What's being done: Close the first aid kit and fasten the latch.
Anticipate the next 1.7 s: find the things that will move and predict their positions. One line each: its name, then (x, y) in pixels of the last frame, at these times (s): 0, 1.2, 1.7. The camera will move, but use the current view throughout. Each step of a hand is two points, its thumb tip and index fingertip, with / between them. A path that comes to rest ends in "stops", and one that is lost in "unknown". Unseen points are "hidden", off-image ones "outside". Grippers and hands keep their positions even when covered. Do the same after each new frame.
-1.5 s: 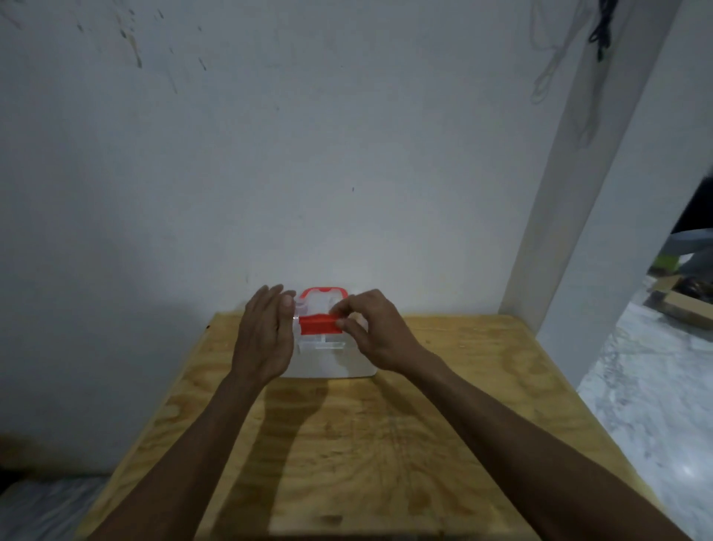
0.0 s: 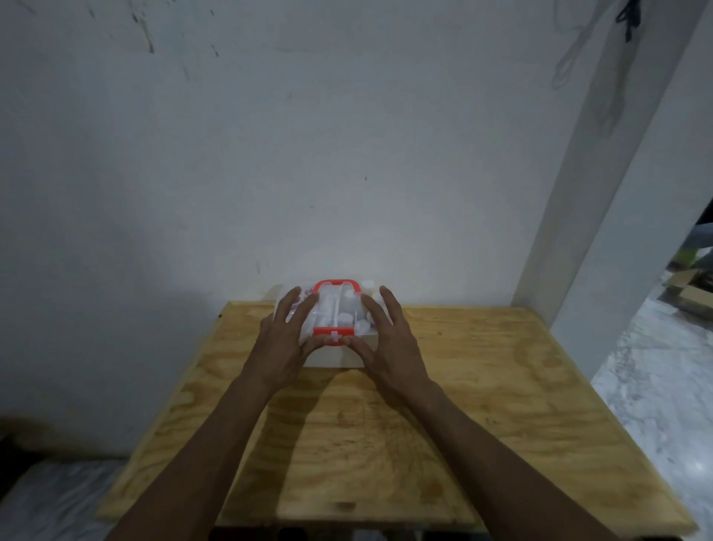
white first aid kit with clear lid, red handle and latch: (335, 322) (349, 298) (350, 299)
left hand: (333, 337)/(312, 295) (345, 302)/(331, 274) (343, 300)/(328, 273)
right hand: (340, 332)/(365, 292) (358, 300)/(378, 267) (357, 301)/(377, 267)

